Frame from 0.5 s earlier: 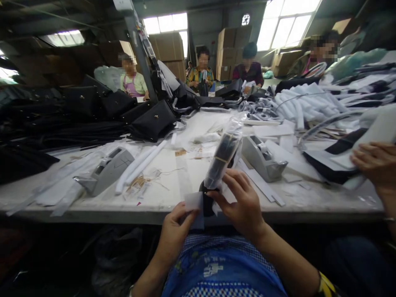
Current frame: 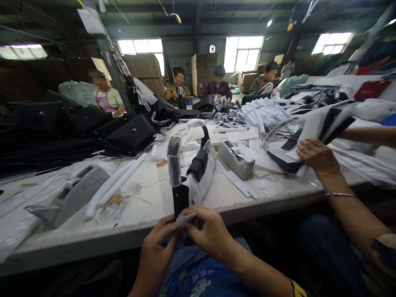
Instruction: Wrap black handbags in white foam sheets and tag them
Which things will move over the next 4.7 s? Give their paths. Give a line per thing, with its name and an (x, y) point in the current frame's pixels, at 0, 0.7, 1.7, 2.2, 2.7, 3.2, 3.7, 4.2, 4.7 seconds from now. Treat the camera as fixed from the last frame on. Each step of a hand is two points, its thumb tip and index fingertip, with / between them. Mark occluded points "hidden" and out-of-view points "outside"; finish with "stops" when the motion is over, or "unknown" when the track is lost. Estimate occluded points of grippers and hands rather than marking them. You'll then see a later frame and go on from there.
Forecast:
translucent protective sleeve: (184, 223) (171, 250) (170, 245) (159, 268) (157, 273) (160, 283) (158, 277) (179, 227) (176, 220)
left hand: (181, 230)/(184, 225) (173, 232)/(169, 222) (176, 229)/(182, 228) (167, 248)/(170, 245) (158, 269)/(163, 268) (162, 274)/(164, 273) (163, 266)/(166, 262) (180, 218)/(183, 213) (176, 211)/(177, 203)
right hand: (183, 225)/(181, 220) (193, 220)/(190, 217) (188, 226)/(184, 227) (178, 225)/(183, 239) (177, 226)/(178, 233) (175, 224)/(178, 235) (175, 227)/(178, 237) (187, 220)/(188, 229) (181, 207)/(187, 220)

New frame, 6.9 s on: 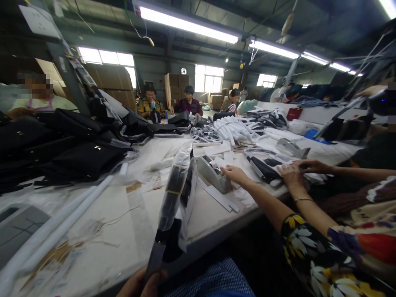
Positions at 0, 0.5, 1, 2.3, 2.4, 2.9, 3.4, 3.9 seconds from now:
black handbag with wrapped handle: hidden hidden (175, 208) (173, 201) (175, 211) (174, 209) (169, 215) (176, 180)
translucent protective sleeve: hidden hidden (154, 262) (160, 275) (167, 279) (161, 268) (164, 270) hidden
piece of clear tape: hidden (225, 170) (216, 217) (159, 277) (165, 279) (157, 278) hidden hidden
right hand: (221, 167)/(223, 173) (234, 171)/(231, 175) (217, 214)/(216, 216) (150, 277)/(148, 267) (145, 288)/(146, 268) outside/(150, 253) (196, 174)/(186, 170) (162, 92)/(172, 117)

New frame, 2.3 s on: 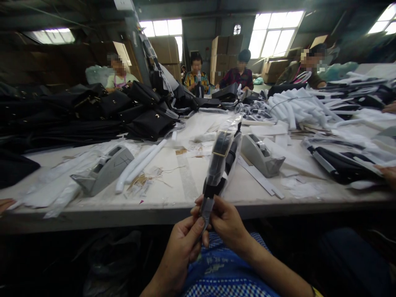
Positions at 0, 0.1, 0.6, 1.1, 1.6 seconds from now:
black handbag with wrapped handle: (220, 165) (222, 174) (222, 171) (219, 173) (226, 147)
left hand: (205, 218)/(208, 239) (207, 220)/(210, 243) (202, 215)/(206, 233) (206, 213)/(214, 226) (175, 180)/(165, 165)
right hand: (200, 210)/(198, 204) (197, 214)/(197, 204) (202, 223)/(200, 196) (259, 139)/(243, 137) (234, 44)/(233, 80)

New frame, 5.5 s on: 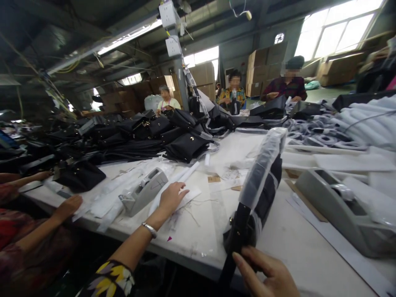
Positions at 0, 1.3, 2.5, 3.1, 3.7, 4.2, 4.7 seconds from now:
black handbag with wrapped handle: hidden (260, 202) (249, 204) (253, 201) (254, 201) stops
translucent protective sleeve: hidden (197, 272) outside (225, 276) (220, 269) (219, 261) (225, 251)
left hand: (189, 191)/(186, 188) (205, 250)/(198, 237) outside/(203, 277) (228, 255)/(224, 238) (222, 246)/(218, 231) (218, 250)/(219, 248) (218, 274)/(226, 263)

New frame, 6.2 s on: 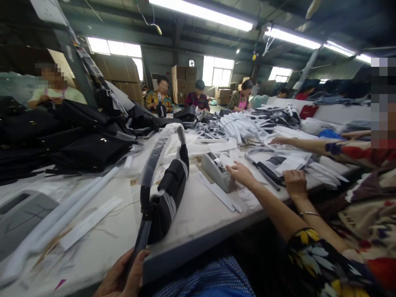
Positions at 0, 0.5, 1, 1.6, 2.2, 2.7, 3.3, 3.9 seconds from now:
black handbag with wrapped handle: hidden hidden (167, 194) (170, 185) (168, 184) (164, 184) (162, 186) (160, 197)
translucent protective sleeve: hidden hidden (141, 242) (145, 245) (148, 240) (150, 241) (147, 242) (141, 252)
piece of clear tape: hidden (230, 168) (215, 194) (146, 242) (146, 242) (148, 244) (140, 253) hidden
right hand: (226, 166)/(228, 171) (237, 166)/(233, 171) (218, 194)/(217, 197) (146, 237)/(153, 250) (152, 238)/(145, 246) (139, 245)/(138, 245) (140, 262)/(129, 254) (186, 200)/(179, 216)

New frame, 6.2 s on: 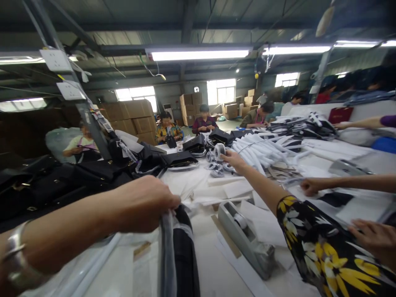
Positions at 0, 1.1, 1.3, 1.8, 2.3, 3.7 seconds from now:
black handbag with wrapped handle: (179, 252) outside outside outside outside outside
coiled strap in plastic wrap: (220, 152) (191, 223) (187, 232) (180, 229) (177, 223) (180, 244)
left hand: (161, 209)/(166, 215) (185, 237)/(183, 216) (198, 257)/(189, 228) (185, 243)/(178, 220) (180, 240)/(176, 220) (170, 260)/(169, 238)
right hand: (219, 153)/(219, 155) (191, 238)/(187, 227) (189, 234)/(184, 223) (186, 219)/(180, 231) (172, 230)/(173, 224) outside

